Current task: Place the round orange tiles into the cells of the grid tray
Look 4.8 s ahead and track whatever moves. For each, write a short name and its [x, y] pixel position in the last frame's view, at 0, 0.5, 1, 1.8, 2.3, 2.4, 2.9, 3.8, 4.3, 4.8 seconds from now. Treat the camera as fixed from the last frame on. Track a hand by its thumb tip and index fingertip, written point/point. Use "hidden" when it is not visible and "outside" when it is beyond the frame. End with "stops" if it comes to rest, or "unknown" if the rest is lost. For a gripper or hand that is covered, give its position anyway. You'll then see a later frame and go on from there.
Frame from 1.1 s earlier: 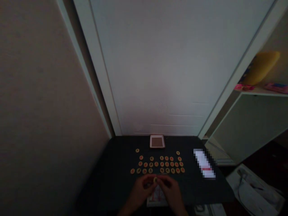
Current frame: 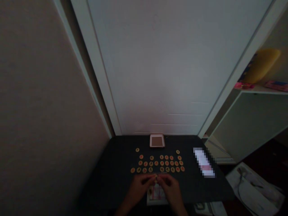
round orange tile: [156, 177] [156, 180] [158, 182] [170, 177] [161, 185] [158, 187] [152, 192] [150, 198] [147, 203] [147, 203]
left hand: [156, 178]/[158, 177] [156, 178]/[157, 177] [158, 184]/[159, 178] [151, 183]/[152, 180] [149, 193]/[151, 187] [149, 193]/[151, 187] [149, 194]/[150, 188] [148, 195]/[150, 186] [150, 189]/[148, 179] [151, 196]/[148, 173]
right hand: [159, 178]/[156, 178] [157, 184]/[155, 176] [159, 184]/[156, 178] [171, 176]/[170, 175] [159, 188]/[160, 185] [158, 188]/[158, 186] [153, 195]/[152, 193] [153, 198]/[152, 198] [157, 190]/[156, 193] [167, 185]/[168, 189]

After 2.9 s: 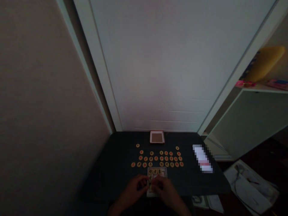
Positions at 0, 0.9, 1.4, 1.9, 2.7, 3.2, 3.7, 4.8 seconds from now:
round orange tile: [152, 185] [150, 190] [147, 194] stops
clear square grid tray: [158, 181] [158, 181] [158, 181] [157, 181] [156, 182] [157, 182] [155, 184] [153, 187]
left hand: [149, 187]/[150, 181] [148, 188]/[149, 180] [149, 182]/[148, 173] [150, 189]/[148, 167] [150, 181]/[146, 167] [149, 175]/[147, 172] [147, 177]/[145, 175] [145, 178]/[145, 180]
right hand: [153, 188]/[151, 186] [152, 191]/[151, 190] [157, 183]/[156, 186] [166, 178]/[167, 183] [159, 176]/[154, 174] [158, 170]/[153, 170] [155, 168]/[149, 168] [156, 165]/[152, 163]

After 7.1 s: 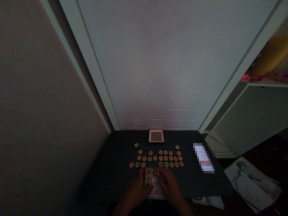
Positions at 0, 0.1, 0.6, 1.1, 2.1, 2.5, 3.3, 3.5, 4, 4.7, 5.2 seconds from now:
round orange tile: [158, 173] [157, 174] [156, 174] [155, 175] [157, 172] [156, 170] [149, 166] [145, 163] [147, 164] [144, 171] [144, 179]
left hand: [150, 184]/[145, 172] [151, 180]/[145, 169] [150, 177]/[144, 167] [150, 177]/[144, 167] [157, 170]/[157, 171] [156, 168]/[157, 168] [150, 164]/[150, 165] [146, 162]/[146, 162] [148, 167]/[147, 162] [146, 170]/[146, 169] [146, 177]/[146, 180]
right hand: [159, 177]/[156, 173] [159, 178]/[154, 174] [159, 178]/[154, 173] [156, 179]/[151, 176] [158, 177]/[155, 169] [157, 175]/[155, 168] [162, 172]/[160, 170] [165, 174]/[165, 174] [165, 175]/[165, 176] [161, 183]/[156, 180] [156, 190]/[150, 188]

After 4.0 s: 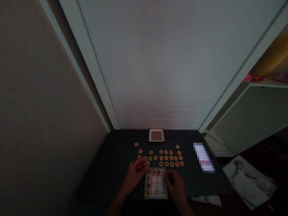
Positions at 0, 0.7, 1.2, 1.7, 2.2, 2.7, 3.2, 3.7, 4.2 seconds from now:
round orange tile: [147, 164] [145, 171] [145, 179] [153, 174] [157, 176] [158, 176] [168, 173] stops
left hand: [149, 167]/[147, 162] [146, 170]/[147, 169] [147, 178]/[146, 180] [155, 177]/[155, 173] [160, 180]/[160, 174] [158, 180]/[159, 174] [148, 179]/[148, 169] [145, 178]/[146, 166] [146, 178]/[146, 167]
right hand: [166, 175]/[166, 175] [161, 183]/[157, 180] [156, 190]/[150, 188] [162, 177]/[158, 175] [159, 176]/[159, 175] [159, 177]/[158, 175] [169, 174]/[166, 170] [167, 174]/[165, 173] [167, 174]/[166, 170]

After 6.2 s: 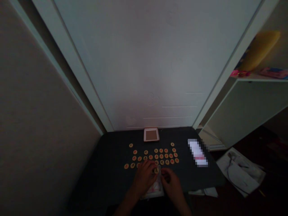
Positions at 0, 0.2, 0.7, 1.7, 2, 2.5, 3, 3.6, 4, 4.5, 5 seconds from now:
left hand: [156, 174]/[159, 169] [157, 174]/[160, 169] [158, 175]/[160, 169] [154, 173]/[155, 167] [155, 173]/[155, 168] [154, 173]/[154, 168] [151, 174]/[152, 168] [145, 176]/[145, 169] [142, 181]/[144, 174] [142, 181]/[144, 176] [140, 177]/[142, 175]
right hand: [161, 176]/[161, 172] [162, 177]/[161, 171] [163, 178]/[161, 171] [161, 176]/[161, 170] [161, 177]/[157, 173] [162, 178]/[156, 173] [161, 179]/[155, 175] [161, 179]/[156, 177] [161, 180]/[156, 176] [161, 179]/[156, 176] [162, 176]/[160, 177]

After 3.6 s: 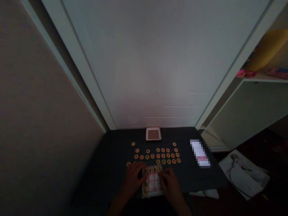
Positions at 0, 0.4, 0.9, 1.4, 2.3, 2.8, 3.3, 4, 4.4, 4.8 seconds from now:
round orange tile: [135, 163] [135, 163] [135, 163] [135, 163] [135, 163] [134, 168] [138, 170] [144, 166] [152, 169] [154, 167]
left hand: [147, 174]/[147, 167] [144, 179]/[146, 173] [143, 179]/[146, 174] [142, 175]/[143, 173] [134, 173]/[136, 166] [133, 177]/[136, 169] [136, 175]/[138, 168] [146, 169]/[146, 164] [153, 172]/[155, 166] [152, 169]/[154, 167]
right hand: [163, 178]/[157, 176] [163, 179]/[157, 175] [162, 178]/[158, 175] [164, 175]/[162, 176] [167, 173]/[165, 173] [167, 173]/[165, 172] [167, 173]/[166, 172] [163, 169]/[161, 168] [154, 170]/[155, 168] [153, 172]/[154, 166]

